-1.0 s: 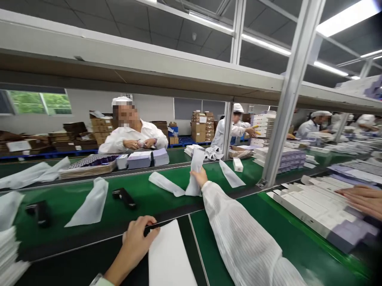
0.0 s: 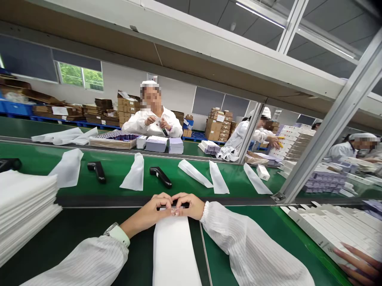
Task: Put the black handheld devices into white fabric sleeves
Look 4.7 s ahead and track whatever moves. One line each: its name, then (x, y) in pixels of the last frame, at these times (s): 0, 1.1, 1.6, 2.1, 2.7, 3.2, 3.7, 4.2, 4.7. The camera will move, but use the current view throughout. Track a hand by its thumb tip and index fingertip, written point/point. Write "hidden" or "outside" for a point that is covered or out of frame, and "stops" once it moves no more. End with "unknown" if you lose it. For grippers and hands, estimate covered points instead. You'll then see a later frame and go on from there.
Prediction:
black handheld device: (161, 176) (200, 174) hidden hidden hidden hidden hidden hidden hidden
black handheld device: (97, 171) (97, 171) (97, 171) (97, 171) (97, 171) (161, 172) (180, 171) hidden hidden
white fabric sleeve: (174, 250) (202, 221) (206, 192) (208, 176) (250, 179) stops
white fabric sleeve: hidden hidden hidden (176, 233) (175, 247) (174, 230) (176, 231) (197, 216) (188, 170)
right hand: (175, 216)/(178, 214) (180, 176)/(181, 167) unknown

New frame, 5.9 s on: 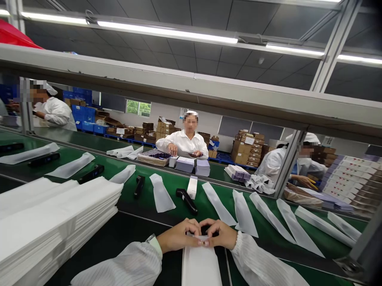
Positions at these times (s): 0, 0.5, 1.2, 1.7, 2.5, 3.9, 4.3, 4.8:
black handheld device: (187, 200) (193, 200) (212, 198) hidden hidden hidden hidden hidden
black handheld device: (139, 187) (139, 187) (139, 187) (139, 187) (139, 187) (205, 198) (214, 187) (221, 197)
white fabric sleeve: (201, 262) (198, 256) (200, 251) (213, 200) (262, 217) stops
white fabric sleeve: hidden hidden hidden (204, 267) (204, 269) (210, 268) (214, 257) (212, 247)
left hand: (205, 245)/(199, 247) (206, 234)/(199, 237) (210, 212)/(206, 216) (202, 218)/(200, 212) (202, 233)/(199, 224) (206, 229)/(202, 235) (206, 226)/(202, 231) (215, 200)/(211, 204)
right hand: (206, 246)/(209, 246) (196, 205)/(197, 196) (215, 192)/(208, 191) (229, 179)/(223, 178) (201, 231)/(201, 230) (205, 204)/(206, 198) (210, 188)/(217, 178) (222, 195)/(216, 196)

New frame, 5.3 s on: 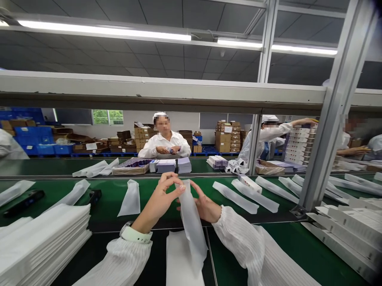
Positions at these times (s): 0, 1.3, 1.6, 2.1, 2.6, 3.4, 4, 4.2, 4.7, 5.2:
black handheld device: (93, 199) (93, 199) (184, 192) (192, 185) hidden hidden hidden hidden hidden hidden
black handheld device: (94, 197) (94, 197) (94, 197) (94, 197) (94, 197) (94, 197) (94, 197) (94, 197) (94, 197) (182, 190)
white fabric sleeve: (192, 226) (261, 190) stops
white fabric sleeve: (179, 261) (181, 256) (186, 251) (200, 254) (223, 230) (260, 193) stops
left hand: (184, 184)/(184, 188) (185, 218)/(184, 228) (186, 217)/(183, 225) (188, 214)/(186, 219) unknown
right hand: (200, 205)/(184, 187) (191, 224)/(192, 225) (184, 198)/(187, 191) (194, 180)/(197, 168) (199, 206)/(184, 195) (193, 204)/(193, 196) (184, 228)/(185, 224) (188, 236)/(190, 234) (194, 234)/(190, 235) (182, 196)/(185, 186)

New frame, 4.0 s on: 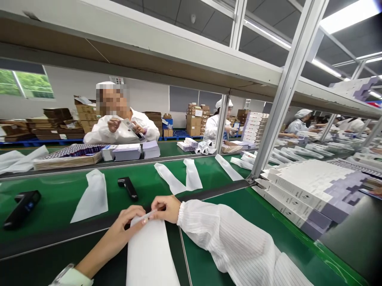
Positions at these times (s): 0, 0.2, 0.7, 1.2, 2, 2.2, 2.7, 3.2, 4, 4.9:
black handheld device: (128, 188) (128, 188) (128, 188) (147, 178) hidden hidden hidden hidden hidden hidden
black handheld device: (23, 209) (23, 209) (23, 209) (23, 209) (23, 209) (23, 209) (23, 209) (23, 209) (140, 182) hidden
white fabric sleeve: (149, 252) (145, 252) (144, 248) (144, 246) (138, 274) (140, 268) (182, 167) (218, 170) stops
white fabric sleeve: hidden hidden hidden hidden hidden hidden (151, 259) (154, 263) (154, 258) (159, 248)
left hand: (146, 219)/(145, 216) (143, 217)/(138, 229) (148, 214)/(151, 223) (151, 217)/(143, 219) (150, 189)/(145, 194) (144, 181)/(139, 186) (148, 226)/(144, 227) (145, 218)/(144, 224) (145, 214)/(140, 222) (140, 190)/(139, 193)
right hand: (149, 219)/(150, 213) (153, 226)/(156, 222) (159, 222)/(156, 225) (147, 184)/(151, 173) (159, 176)/(152, 195) (159, 195)/(145, 188) (180, 164)/(182, 158) (146, 222)/(146, 209) (139, 189)/(147, 178) (149, 187)/(146, 195)

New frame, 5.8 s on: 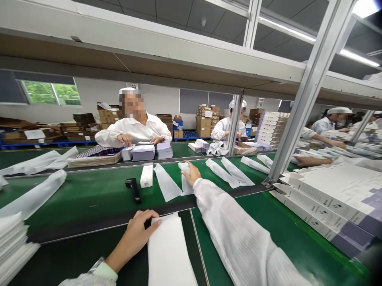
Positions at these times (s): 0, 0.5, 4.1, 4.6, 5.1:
white fabric sleeve: (186, 178) (269, 175) stops
white fabric sleeve: (169, 253) (171, 257) (210, 179) stops
left hand: (162, 219)/(160, 223) (161, 215)/(160, 202) unknown
right hand: (181, 175)/(185, 166) (166, 219)/(166, 212) (189, 190)/(186, 185) (184, 207)/(178, 204) (193, 207)/(190, 203)

